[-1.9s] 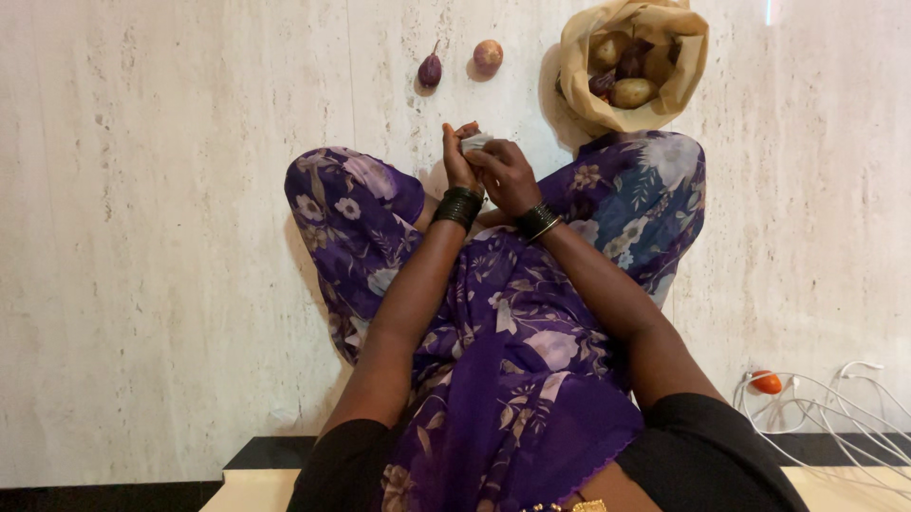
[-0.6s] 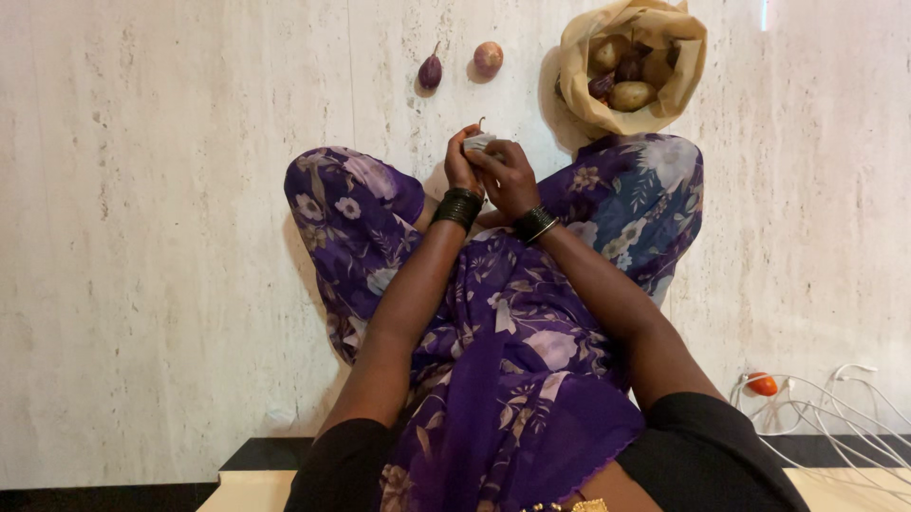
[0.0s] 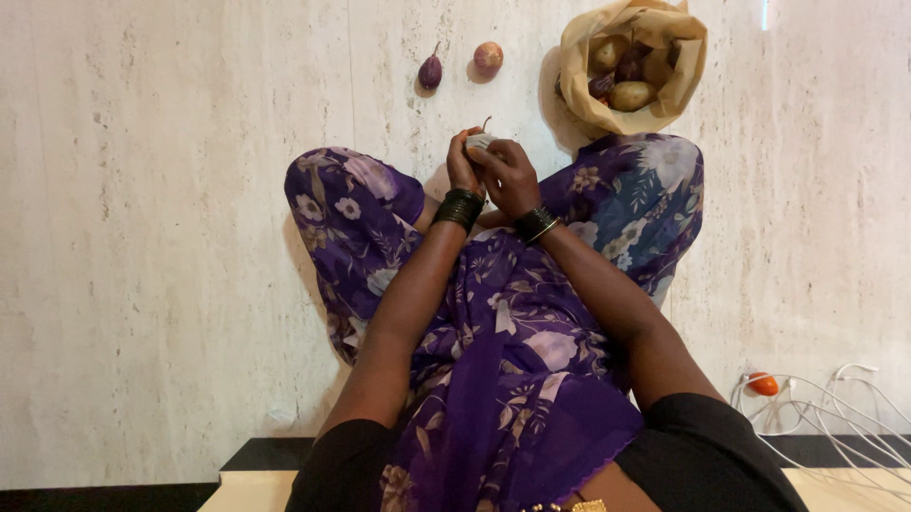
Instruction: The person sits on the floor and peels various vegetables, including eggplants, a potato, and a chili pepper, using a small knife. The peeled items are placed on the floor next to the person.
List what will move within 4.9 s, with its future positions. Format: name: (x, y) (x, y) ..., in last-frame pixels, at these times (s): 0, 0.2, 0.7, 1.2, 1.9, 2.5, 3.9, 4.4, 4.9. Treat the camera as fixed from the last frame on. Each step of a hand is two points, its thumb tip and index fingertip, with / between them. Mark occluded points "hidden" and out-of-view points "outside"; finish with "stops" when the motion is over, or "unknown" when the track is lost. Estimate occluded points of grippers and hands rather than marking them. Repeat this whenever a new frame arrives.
right hand: (487, 167)/(474, 147) (503, 154)/(493, 130) (500, 161)/(487, 137) (485, 169)/(472, 152) (506, 158)/(495, 140) (497, 163)/(489, 143) (491, 158)/(481, 137) (488, 158)/(475, 139) (493, 157)/(483, 133)

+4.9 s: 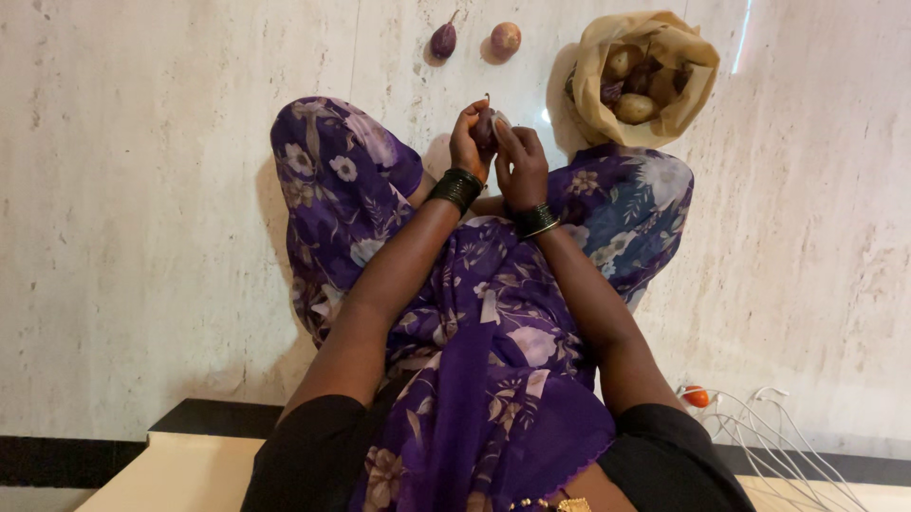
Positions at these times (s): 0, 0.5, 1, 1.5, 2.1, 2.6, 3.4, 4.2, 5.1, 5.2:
small purple eggplant: (485, 129) (488, 127) (490, 136) (495, 137) (486, 130) (492, 132) (490, 128) (496, 137) (505, 150) (504, 148)
small folded gray-white wipe: (501, 122) (495, 133) (507, 129) (516, 125) (501, 133) (511, 127) (494, 131) (511, 128) (543, 117) (534, 120)
left hand: (475, 115)/(486, 101) (475, 119)/(486, 105) (482, 120)/(494, 115) (486, 121)/(496, 118) (477, 117)/(480, 111) (484, 110)/(494, 120) (477, 109)/(494, 114) (487, 117)/(501, 121) (504, 117)/(522, 130) (502, 112)/(521, 126)
right hand: (502, 149)/(498, 122) (498, 155)/(490, 135) (516, 148)/(507, 130) (520, 147)/(510, 125) (501, 156)/(491, 132) (511, 147)/(509, 125) (494, 154)/(488, 137) (514, 145)/(512, 130) (544, 127)/(554, 109) (534, 131)/(543, 111)

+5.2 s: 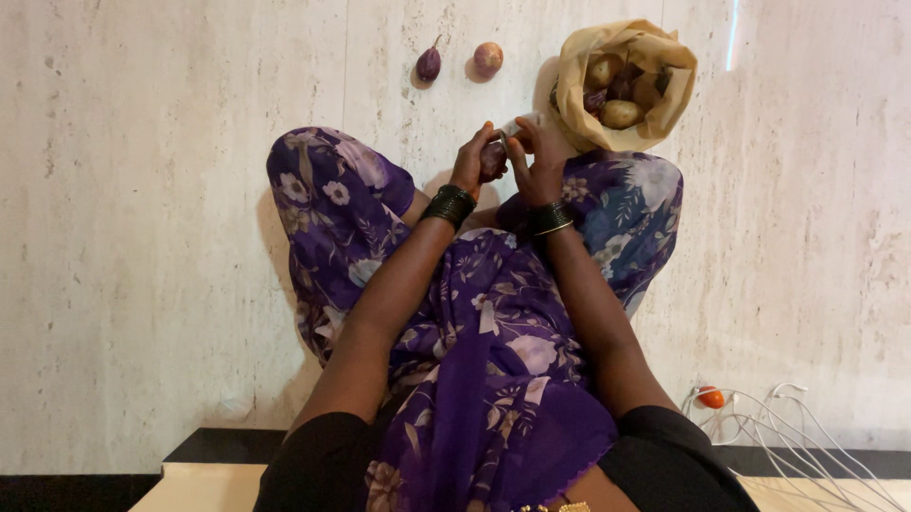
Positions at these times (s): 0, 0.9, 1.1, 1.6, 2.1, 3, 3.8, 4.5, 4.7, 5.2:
small purple eggplant: (492, 158) (484, 153) (489, 149) (486, 151) (447, 146) (458, 153) (456, 145) (459, 153) (448, 144) (447, 141)
small folded gray-white wipe: (517, 129) (531, 133) (510, 139) (504, 136) (453, 159) (470, 148) (463, 149) (465, 151) (455, 151) (455, 152)
left hand: (487, 123)/(508, 136) (478, 127)/(477, 144) (484, 122)/(485, 138) (476, 125)/(479, 124) (436, 124)/(439, 135) (445, 135)/(455, 134) (443, 127)/(454, 132) (445, 135)/(452, 133) (429, 130)/(445, 131) (428, 128)/(442, 130)
right hand: (518, 139)/(525, 120) (534, 136)/(533, 122) (511, 146)/(508, 128) (507, 143)/(501, 123) (467, 169)/(456, 153) (484, 160)/(473, 135) (478, 163)/(463, 142) (481, 159)/(468, 138) (470, 166)/(455, 145) (470, 165)/(454, 144)

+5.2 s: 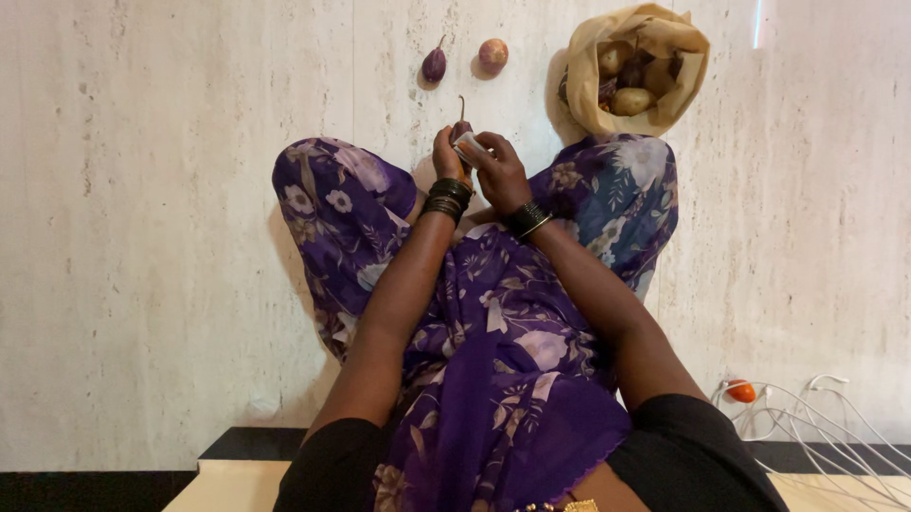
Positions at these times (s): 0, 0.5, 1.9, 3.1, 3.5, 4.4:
small folded gray-white wipe: (468, 148) (473, 143) (493, 136) (474, 139) (502, 137) (472, 140)
left hand: (443, 126)/(457, 127) (444, 127)/(460, 126) (465, 123)/(483, 122) (447, 122)/(465, 119) (465, 119)/(486, 126) (449, 122)/(471, 117)
right hand: (484, 160)/(466, 140) (486, 159)/(468, 138) (507, 149)/(493, 123) (490, 155)/(478, 136) (509, 145)/(497, 123) (486, 153)/(471, 137)

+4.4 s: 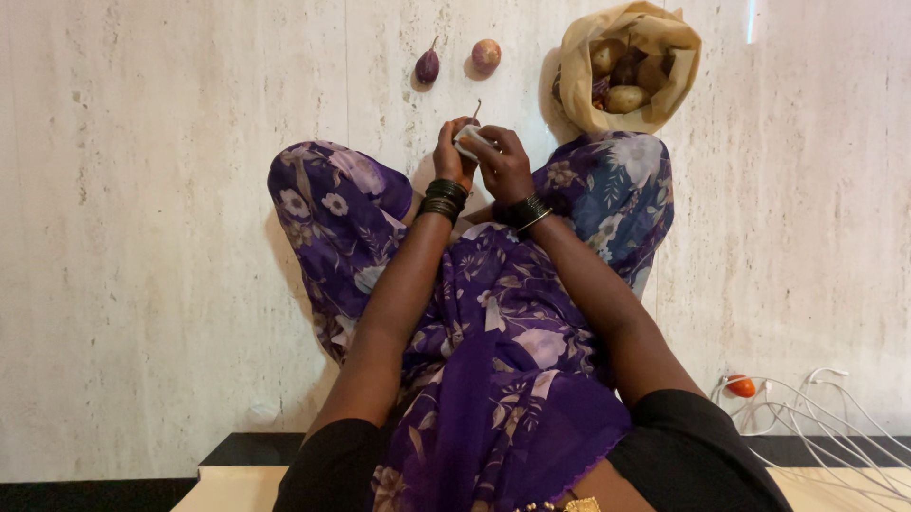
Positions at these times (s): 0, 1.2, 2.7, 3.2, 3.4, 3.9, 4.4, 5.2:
small purple eggplant: (467, 134) (488, 140) (475, 142) (463, 136) (477, 145) (462, 131) (465, 135) (395, 36)
small folded gray-white wipe: (467, 141) (495, 124) (481, 141) (466, 145) (482, 138) (465, 145) (471, 144) (518, 125)
left hand: (444, 123)/(466, 117) (472, 120)/(485, 119) (461, 128)/(478, 125) (443, 123)/(461, 121) (466, 121)/(479, 132) (441, 121)/(456, 124) (444, 128)/(465, 122) (402, 25)/(389, 17)
right hand: (482, 153)/(465, 137) (504, 132)/(499, 118) (494, 147)/(488, 131) (473, 160)/(463, 144) (494, 144)/(486, 126) (471, 159)/(462, 145) (483, 151)/(477, 135) (526, 126)/(526, 116)

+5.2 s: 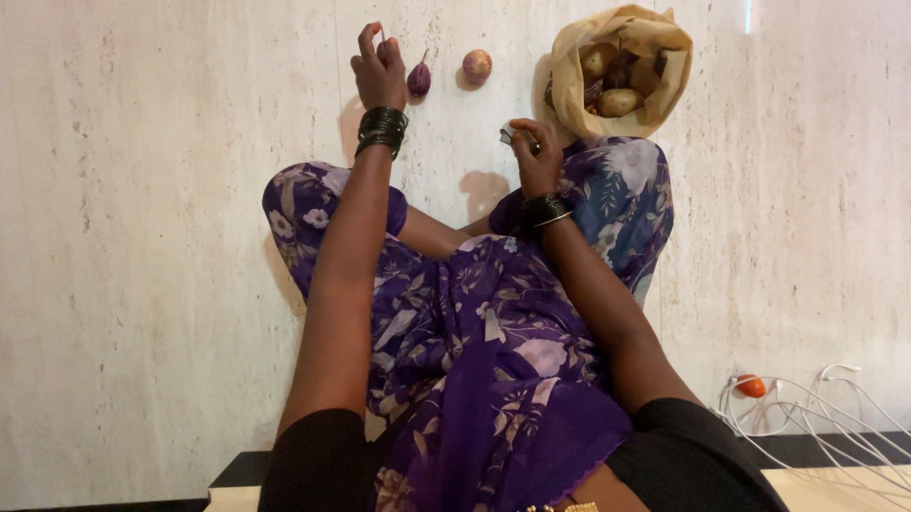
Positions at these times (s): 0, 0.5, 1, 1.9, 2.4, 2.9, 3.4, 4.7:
small purple eggplant: (384, 55) (387, 80) (401, 79) (408, 85) stops
small folded gray-white wipe: (508, 135) (503, 138) (502, 139) (616, 68) (622, 56) (627, 45) (616, 61) (611, 70)
yellow-brown potato: (596, 63) (596, 63) (596, 63) (596, 63) (596, 63) (596, 63) hidden (586, 79)
left hand: (390, 44)/(378, 37) (420, 75)/(408, 69) (433, 69)/(401, 47) (415, 62)/(402, 59) (409, 69)/(405, 65) (431, 96)/(431, 92) (486, 150)/(487, 146) (479, 145)/(481, 139)
right hand: (517, 136)/(516, 126) (513, 140)/(511, 130) (510, 139)/(508, 130) (615, 69)/(617, 65) (608, 86)/(622, 75) (618, 75)/(641, 48) (633, 59)/(638, 49) (617, 72)/(605, 64)

